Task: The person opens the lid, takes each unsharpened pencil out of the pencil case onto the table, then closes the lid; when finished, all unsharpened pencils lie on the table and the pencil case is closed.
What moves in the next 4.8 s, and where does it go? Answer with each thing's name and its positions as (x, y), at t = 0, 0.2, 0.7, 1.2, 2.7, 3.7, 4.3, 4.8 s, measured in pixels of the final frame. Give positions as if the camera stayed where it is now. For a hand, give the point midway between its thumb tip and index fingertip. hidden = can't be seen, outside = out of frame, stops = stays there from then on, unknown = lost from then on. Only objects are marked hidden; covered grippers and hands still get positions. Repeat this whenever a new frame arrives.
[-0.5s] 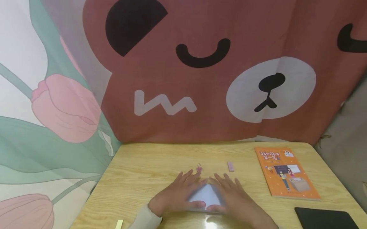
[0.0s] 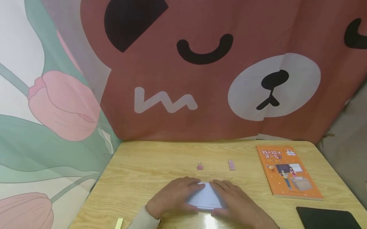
light blue pencil case: (205, 197) (205, 197) (206, 195) (204, 195) (202, 183) stops
black striped pencil: hidden hidden hidden hidden hidden (200, 184) (249, 190) (257, 200)
left hand: (203, 198) (203, 198) (203, 198) (202, 190) (188, 186) stops
right hand: (213, 196) (213, 196) (213, 196) (213, 190) (215, 191) (219, 192) (262, 196) (274, 206)

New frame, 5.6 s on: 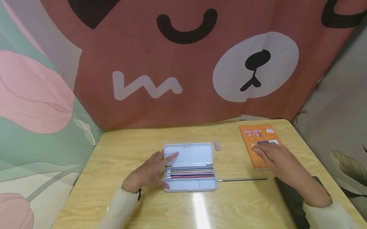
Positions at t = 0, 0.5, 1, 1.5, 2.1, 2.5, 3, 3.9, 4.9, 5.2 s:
dark blue striped pencil: hidden hidden hidden (192, 170) (241, 180) (241, 184) stops
red striped pencil: hidden hidden hidden hidden hidden hidden hidden (188, 174) (215, 163) (236, 175)
right hand: (253, 154) (199, 172) (194, 179) (202, 174) (250, 183) (246, 187) (239, 183) (194, 177) (219, 167) (240, 179)

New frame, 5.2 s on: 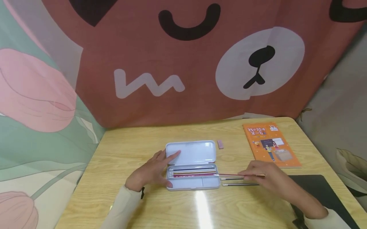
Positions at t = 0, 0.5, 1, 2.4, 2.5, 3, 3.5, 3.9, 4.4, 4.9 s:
red striped pencil: (240, 175) (248, 191) stops
yellow striped pencil: hidden hidden hidden (191, 173) (190, 173) (190, 175) (233, 168) (246, 173) stops
right hand: (244, 179) (251, 194) (251, 192) (197, 175) (197, 176) (199, 177) (239, 172) (252, 175) (249, 175) (224, 167)

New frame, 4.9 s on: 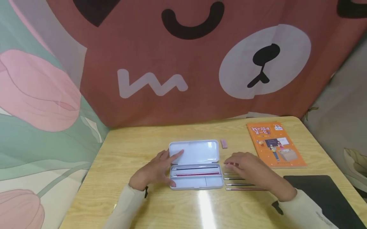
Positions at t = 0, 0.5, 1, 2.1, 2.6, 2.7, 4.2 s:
dark blue striped pencil: (196, 168) (196, 168) (197, 173) (254, 198) stops
right hand: (228, 166) (211, 171) (213, 176) (276, 202) (275, 200) (275, 200) (206, 166)

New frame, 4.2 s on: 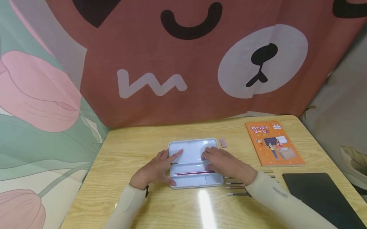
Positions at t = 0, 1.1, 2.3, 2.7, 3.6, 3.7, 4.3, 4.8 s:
red striped pencil: hidden (197, 172) (254, 200) stops
red striped pencil: hidden hidden (195, 169) (195, 169) (195, 171) (195, 173) (195, 173) (206, 171)
right hand: (206, 165) (206, 173) (261, 204) (242, 186) (200, 173) (200, 174) (201, 175) (214, 174)

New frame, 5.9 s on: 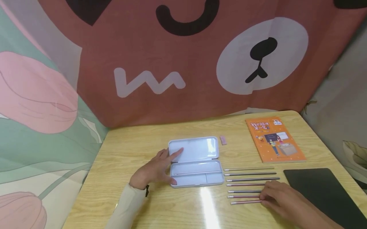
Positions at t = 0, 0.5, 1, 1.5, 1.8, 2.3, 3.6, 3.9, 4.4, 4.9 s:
red striped pencil: (197, 173) (197, 173) (197, 173) (197, 173) (196, 173) (197, 169) (261, 208) stops
left hand: (181, 166) (180, 166) (181, 166) (180, 166) (180, 166) (181, 167) (180, 167) (180, 166) (184, 156) (186, 158)
right hand: (263, 205) (251, 196) (209, 171) (190, 172) (191, 175) (191, 172) (255, 212) (249, 209) (214, 160) (209, 160)

